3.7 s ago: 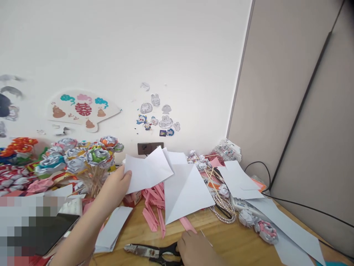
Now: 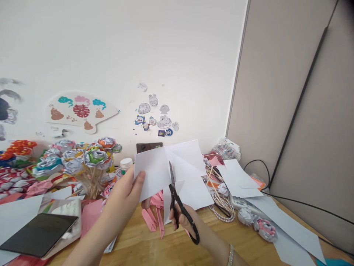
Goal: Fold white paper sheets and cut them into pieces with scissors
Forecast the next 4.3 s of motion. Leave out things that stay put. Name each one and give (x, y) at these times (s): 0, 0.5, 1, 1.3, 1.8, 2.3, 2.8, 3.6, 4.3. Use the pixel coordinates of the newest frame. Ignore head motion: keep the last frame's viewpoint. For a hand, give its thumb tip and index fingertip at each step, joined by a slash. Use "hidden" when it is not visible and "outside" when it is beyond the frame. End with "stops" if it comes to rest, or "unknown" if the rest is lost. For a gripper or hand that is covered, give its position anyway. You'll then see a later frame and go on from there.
black-handled scissors: (175, 197) (175, 195) (174, 194) (174, 193) (177, 194) (176, 194) (177, 194) (181, 198) (183, 198)
white paper sheets: (168, 168) (166, 167) (166, 166) (165, 166) (167, 170) (168, 169) (167, 169) (163, 175) (165, 179)
left hand: (149, 172)/(146, 180) (148, 170)/(147, 180) (147, 171)/(144, 178) (146, 171)/(144, 177) (150, 173)/(148, 180) (151, 172)/(148, 180) (152, 172)/(148, 180) (157, 175)/(156, 179) (161, 178)/(161, 180)
right hand: (180, 217)/(170, 219) (178, 217)/(174, 223) (172, 219)/(177, 222) (171, 219)/(177, 223) (179, 211)/(178, 225) (175, 212)/(179, 226) (178, 210)/(178, 225) (177, 207)/(180, 223) (181, 200)/(182, 220)

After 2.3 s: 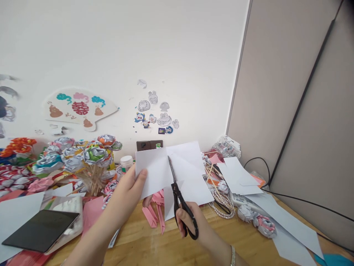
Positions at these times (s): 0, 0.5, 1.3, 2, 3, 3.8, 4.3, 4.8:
black-handled scissors: (176, 191) (178, 191) (182, 196) (184, 195) (186, 200) (155, 254) (161, 258) (161, 258)
white paper sheets: (168, 167) (167, 166) (163, 172) (165, 177) (170, 184) (153, 180) (159, 201) (164, 203)
white paper square: hidden hidden hidden (191, 171) (192, 182) (192, 182) (189, 200) (189, 203)
left hand: (151, 170)/(148, 178) (152, 170)/(148, 178) (157, 173)/(156, 177) (162, 175)/(161, 177) (166, 183)/(165, 187) (150, 179)/(148, 184) (158, 199)/(156, 205) unknown
right hand: (175, 209)/(179, 223) (178, 207)/(178, 222) (177, 205)/(180, 220) (182, 197)/(182, 217) (182, 194)/(184, 213) outside/(170, 254) (187, 201)/(187, 182) (189, 192)/(190, 191)

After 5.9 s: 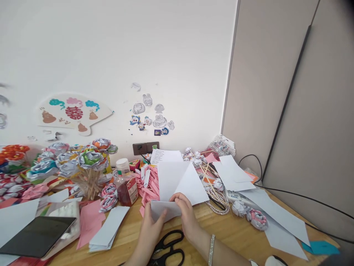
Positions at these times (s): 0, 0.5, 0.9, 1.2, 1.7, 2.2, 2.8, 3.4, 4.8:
white paper sheets: (165, 211) (173, 215) (173, 216) (168, 212) (171, 226) (172, 226) (171, 229) (170, 219) (172, 214)
left hand: (164, 207)/(159, 204) (171, 218)/(174, 214) (171, 214)/(176, 215) (167, 208)/(168, 211) (156, 204)/(176, 217) (174, 225)/(176, 224) (173, 222)/(174, 224) (170, 211)/(175, 215) (166, 205)/(162, 219)
right hand: (175, 199)/(173, 203) (179, 194)/(181, 204) (179, 193)/(176, 204) (176, 203)/(171, 201) (175, 210)/(173, 210) (176, 203)/(170, 205) (181, 209)/(177, 215) (176, 206)/(169, 200) (177, 196)/(184, 205)

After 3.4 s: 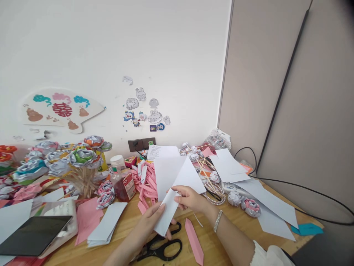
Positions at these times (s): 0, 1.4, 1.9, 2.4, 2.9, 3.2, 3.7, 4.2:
white paper sheets: (167, 212) (169, 208) (162, 205) (162, 221) (160, 220) (156, 219) (159, 210) (160, 200)
left hand: (167, 205)/(172, 208) (162, 199)/(159, 213) (157, 195)/(160, 210) (162, 201)/(160, 209) (159, 198)/(161, 198) (156, 197)/(157, 195) (156, 203)/(163, 191) (154, 196)/(158, 192)
right hand: (173, 200)/(166, 194) (174, 191)/(180, 199) (171, 195)/(177, 204) (163, 216)/(176, 221) (162, 208)/(171, 221) (159, 212)/(169, 223) (165, 201)/(165, 214) (165, 199)/(164, 207)

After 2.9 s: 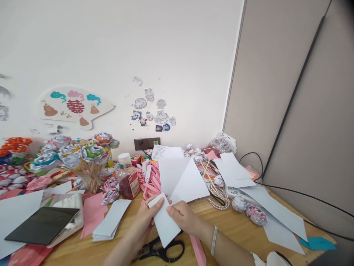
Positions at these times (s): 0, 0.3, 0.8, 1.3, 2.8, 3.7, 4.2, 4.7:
white paper sheets: (164, 219) (160, 218) (164, 209) (164, 199) (167, 209) (168, 205) stops
left hand: (164, 197)/(166, 197) (162, 196)/(162, 194) (162, 202)/(168, 190) (159, 194)/(162, 191) (164, 205)/(162, 187) (165, 208)/(166, 191) (167, 210)/(169, 194) (164, 207)/(166, 211)
right hand: (167, 207)/(174, 221) (163, 211)/(172, 223) (170, 200)/(168, 214) (169, 199)/(168, 206) (171, 210)/(173, 208) (170, 204)/(174, 202) (170, 208)/(172, 211) (167, 209)/(169, 207)

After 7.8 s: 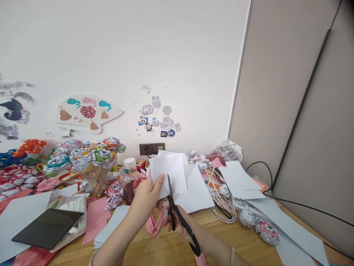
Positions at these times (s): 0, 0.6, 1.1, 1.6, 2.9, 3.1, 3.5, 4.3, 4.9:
black-handled scissors: (175, 209) (180, 205) (178, 203) hidden (178, 205) (178, 205) (179, 201) (179, 206) (181, 205)
white paper sheets: (168, 174) (174, 177) (173, 173) (168, 173) (169, 173) (168, 173) (172, 176) (172, 178) (172, 181)
left hand: (166, 174)/(163, 193) (169, 182)/(169, 189) (167, 177)/(167, 194) (166, 175)/(165, 189) (166, 175)/(166, 185) (166, 175)/(165, 185) (170, 178)/(170, 193) (169, 178)/(170, 191) (173, 182)/(173, 196)
right hand: (178, 228)/(164, 211) (183, 223)/(170, 200) (185, 224)/(167, 207) unknown

